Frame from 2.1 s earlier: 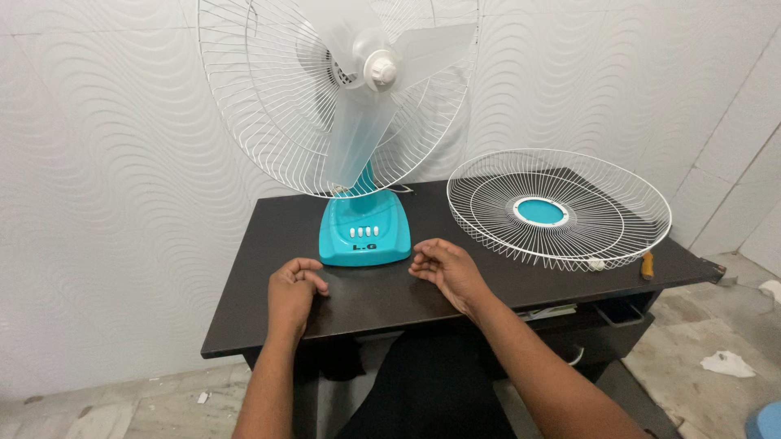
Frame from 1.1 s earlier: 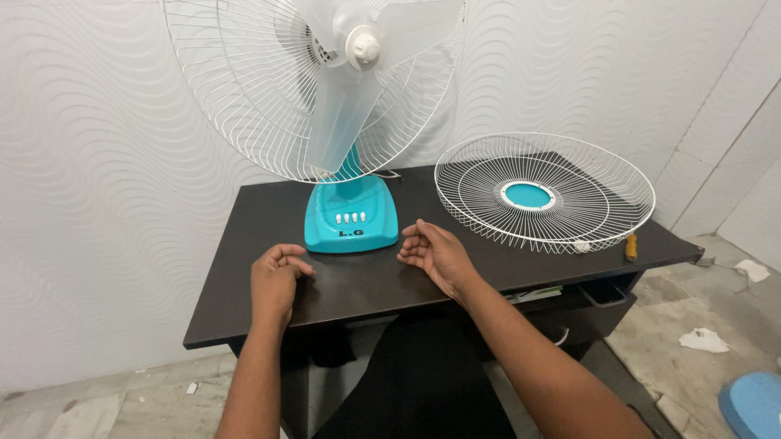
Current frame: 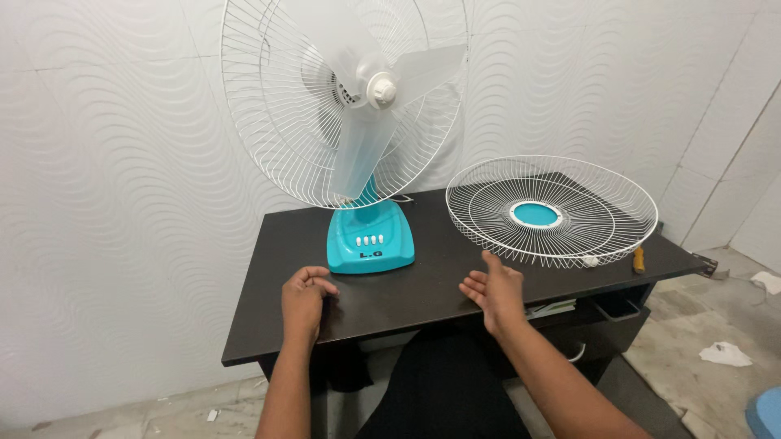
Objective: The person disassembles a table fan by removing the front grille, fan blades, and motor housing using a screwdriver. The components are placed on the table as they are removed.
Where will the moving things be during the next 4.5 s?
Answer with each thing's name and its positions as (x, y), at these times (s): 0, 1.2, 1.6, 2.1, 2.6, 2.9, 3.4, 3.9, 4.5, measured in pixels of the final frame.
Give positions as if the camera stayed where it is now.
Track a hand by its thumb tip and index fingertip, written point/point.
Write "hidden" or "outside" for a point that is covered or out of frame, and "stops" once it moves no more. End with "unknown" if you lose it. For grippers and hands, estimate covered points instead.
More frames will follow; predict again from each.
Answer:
white wire front fan grille: (549, 212) (547, 210) (528, 218) (492, 290) (416, 330) (392, 358) (381, 355) (409, 348) (409, 352)
yellow-handled screwdriver: (638, 256) (638, 256) (638, 256) (638, 256) (638, 256) (638, 256) (638, 243) (483, 326) (468, 329)
round teal grille center cap: (535, 215) (536, 213) (519, 220) (485, 286) (422, 338) (400, 366) (389, 360) (413, 350) (428, 353)
left hand: (321, 289)/(328, 271) (320, 285)/(327, 269) (322, 285)/(329, 269) (327, 270)/(333, 265) (291, 342)/(293, 302) (265, 359)/(279, 341) (254, 401)/(258, 374) (284, 409)/(257, 374) (435, 339)/(416, 305)
right hand: (486, 254)/(489, 264) (540, 257)/(518, 270) (547, 272)/(529, 282) (570, 352)/(559, 375) outside (631, 281)/(630, 295) (623, 256)/(635, 249) (485, 329)/(484, 314) (454, 335)/(458, 320)

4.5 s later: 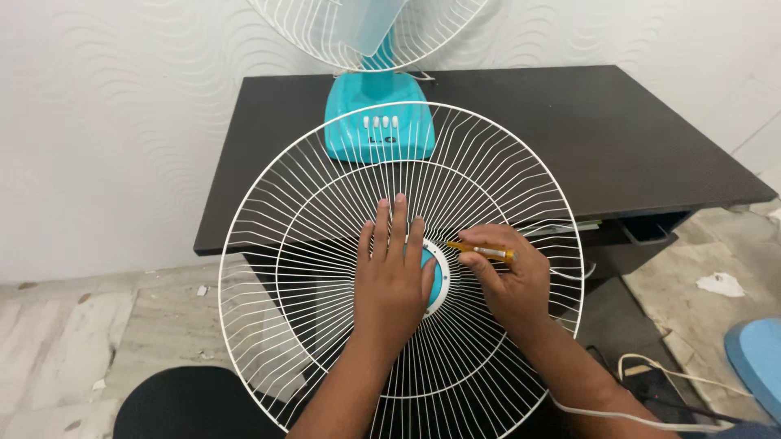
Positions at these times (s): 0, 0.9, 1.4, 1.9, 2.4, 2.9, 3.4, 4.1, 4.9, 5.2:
yellow-handled screwdriver: (478, 250) (462, 263) (458, 270) (453, 271) (449, 236) (436, 256) (424, 256) (447, 254) (434, 258) (442, 237)
round teal grille center cap: (427, 278) (411, 276) (411, 276) (413, 276) (408, 278) stops
left hand: (435, 257)/(416, 216) (413, 253)/(411, 233) (415, 256)/(417, 236) (415, 255)/(417, 234) (411, 254)/(415, 237) (411, 252)/(407, 236) (410, 254)/(408, 238) (409, 258)/(414, 242) (413, 253)/(413, 238) (414, 254)/(416, 236)
right hand: (461, 256)/(467, 239) (450, 268)/(455, 251) (443, 273)/(450, 253) (439, 272)/(447, 251) (428, 246)/(449, 203) (428, 262)/(447, 250) (427, 261)/(431, 249) (442, 263)/(460, 249) (421, 257)/(440, 251) (424, 239)/(439, 210)

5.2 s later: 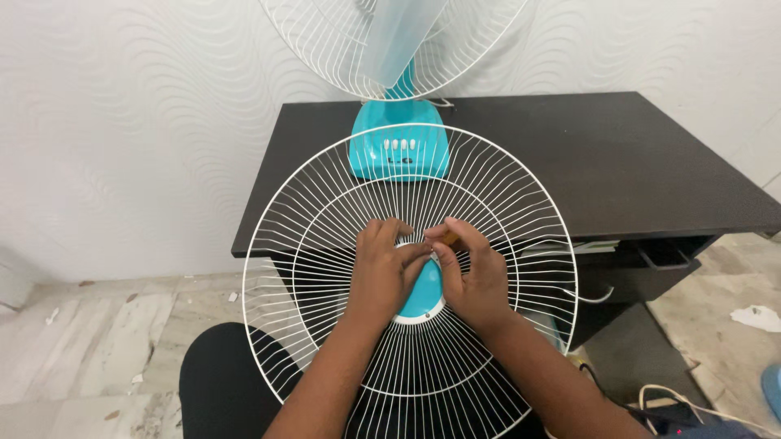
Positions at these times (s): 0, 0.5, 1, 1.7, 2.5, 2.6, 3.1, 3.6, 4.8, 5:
white wire front fan grille: (410, 283) (411, 285) (393, 285) (394, 281) (399, 277) (398, 278) (398, 277) (399, 271) (406, 272) (406, 271)
yellow-handled screwdriver: (447, 239) (442, 226) (413, 221) (438, 249) (436, 237) (436, 235) (435, 238) (435, 237) (437, 249) (435, 249)
round teal grille center cap: (421, 287) (419, 290) (406, 289) (406, 285) (408, 275) (405, 274) (403, 277) (400, 271) stops
left hand: (426, 260)/(429, 243) (424, 259)/(422, 241) (406, 258)/(405, 242) (405, 257)/(402, 241) (402, 260)/(401, 253) (406, 268)/(402, 254) (406, 274)/(396, 253) (406, 283)/(393, 248) (413, 293)/(401, 247) (414, 294)/(402, 246)
right hand: (434, 245)/(447, 218) (427, 229)/(441, 198) (400, 240)/(406, 195) (421, 255)/(452, 232) (426, 243)/(447, 214) (429, 240)/(449, 213) (425, 244)/(445, 220) (422, 241)/(442, 210) (423, 253)/(427, 234) (425, 252)/(428, 235)

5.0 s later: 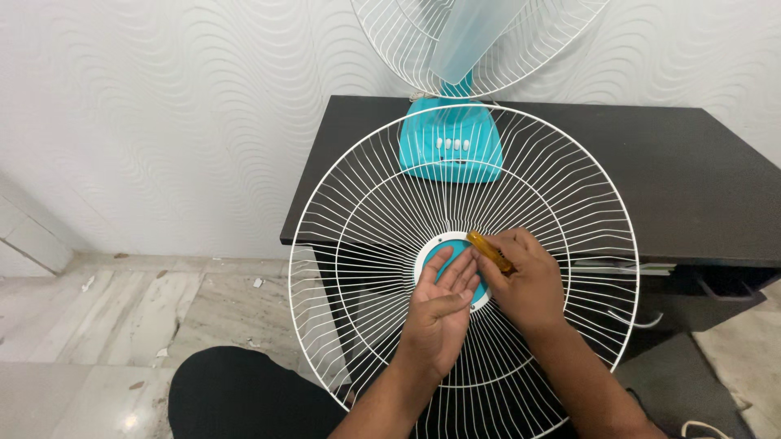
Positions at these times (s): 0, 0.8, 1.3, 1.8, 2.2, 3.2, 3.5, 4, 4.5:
white wire front fan grille: (458, 272) (453, 279) (454, 279) (469, 279) (469, 271) (471, 273) stops
yellow-handled screwdriver: (489, 252) (634, 244) (608, 192) (594, 179) (687, 252) (535, 333) (526, 326) (522, 320) (514, 318)
round teal grille center cap: (453, 268) (456, 277) (456, 278) (472, 280) (472, 271) (468, 272) stops
left hand: (467, 296)/(452, 247) (466, 303)/(454, 255) (474, 301)/(464, 262) (459, 275)/(461, 265) (476, 289)/(481, 279) (475, 311)/(486, 286) stops
right hand: (478, 255)/(483, 238) (598, 228)/(604, 224) (593, 198)/(603, 193) (593, 188)/(607, 181) (682, 239)/(638, 244) (504, 321)/(507, 319) (501, 324)/(520, 290) (503, 324)/(535, 284) (495, 320)/(510, 293)

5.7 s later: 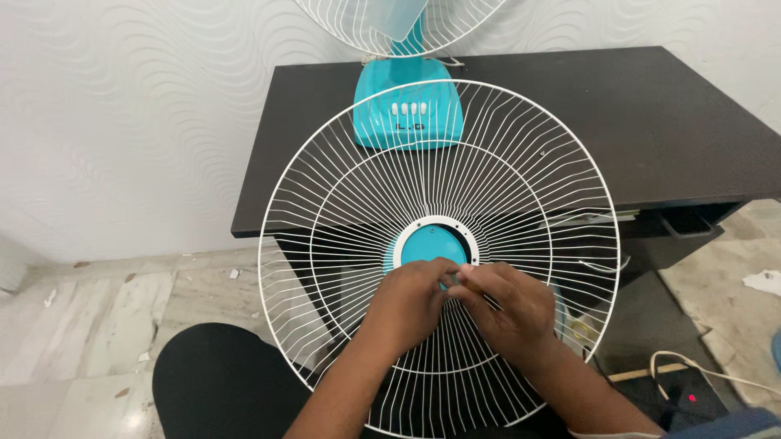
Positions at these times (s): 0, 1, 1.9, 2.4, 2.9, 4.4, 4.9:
white wire front fan grille: (437, 257) (448, 258) (442, 254) (443, 259) (444, 256) (439, 190) (444, 148)
yellow-handled screwdriver: (470, 282) (483, 289) (478, 285) (469, 294) (480, 292) (493, 212) (471, 153)
round teal grille center cap: (426, 255) (433, 257) (426, 257) (426, 261) (428, 258) (423, 198) (431, 156)
left hand: (447, 292)/(454, 273) (456, 290)/(459, 275) (451, 288)/(455, 274) (452, 290)/(455, 278) (452, 291)/(455, 280) (450, 257)/(442, 239) (436, 221)/(437, 195)
right hand: (450, 291)/(465, 266) (475, 291)/(490, 263) (470, 291)/(496, 272) (461, 299)/(485, 279) (465, 299)/(494, 274) (486, 218)/(505, 183) (465, 165)/(474, 120)

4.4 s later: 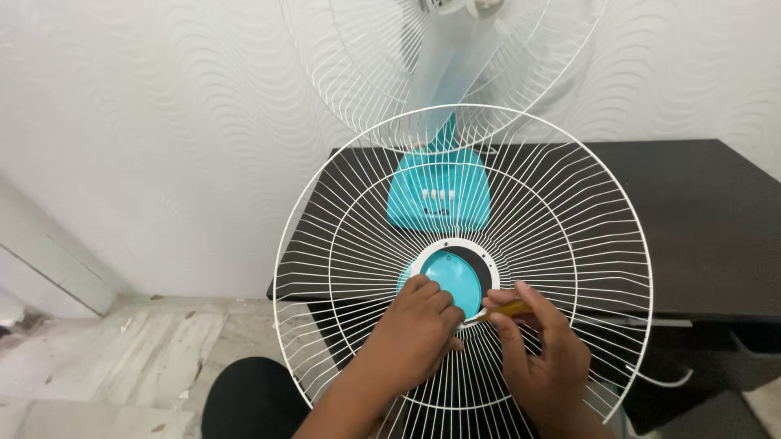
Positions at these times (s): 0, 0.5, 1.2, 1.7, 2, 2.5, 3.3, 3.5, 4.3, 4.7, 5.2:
white wire front fan grille: (459, 278) (467, 238) (460, 252) (450, 261) (453, 263) (449, 263) stops
yellow-handled screwdriver: (506, 310) (487, 250) (483, 261) (470, 270) (492, 264) (470, 297) (465, 298) (468, 300) (469, 309) (472, 309) (516, 298)
round teal grille center cap: (443, 284) (454, 243) (445, 259) (437, 265) (445, 268) stops
left hand: (465, 347)/(458, 327) (455, 307)/(458, 281) (453, 311)/(458, 288) (446, 323)/(455, 293) (450, 326)/(459, 295) (446, 320)/(452, 297) (452, 317)/(458, 295) (453, 315)/(458, 298) (450, 299)/(456, 302) (447, 297)/(459, 297) (443, 299)/(460, 298)
right hand: (500, 314)/(519, 284) (481, 261)/(491, 221) (476, 265)/(487, 228) (466, 277)/(474, 237) (489, 270)/(510, 231) (448, 305)/(462, 290) (449, 306)/(462, 294) (455, 313)/(458, 300) (445, 311)/(459, 312) (447, 312)/(461, 313) (496, 293)/(506, 279)

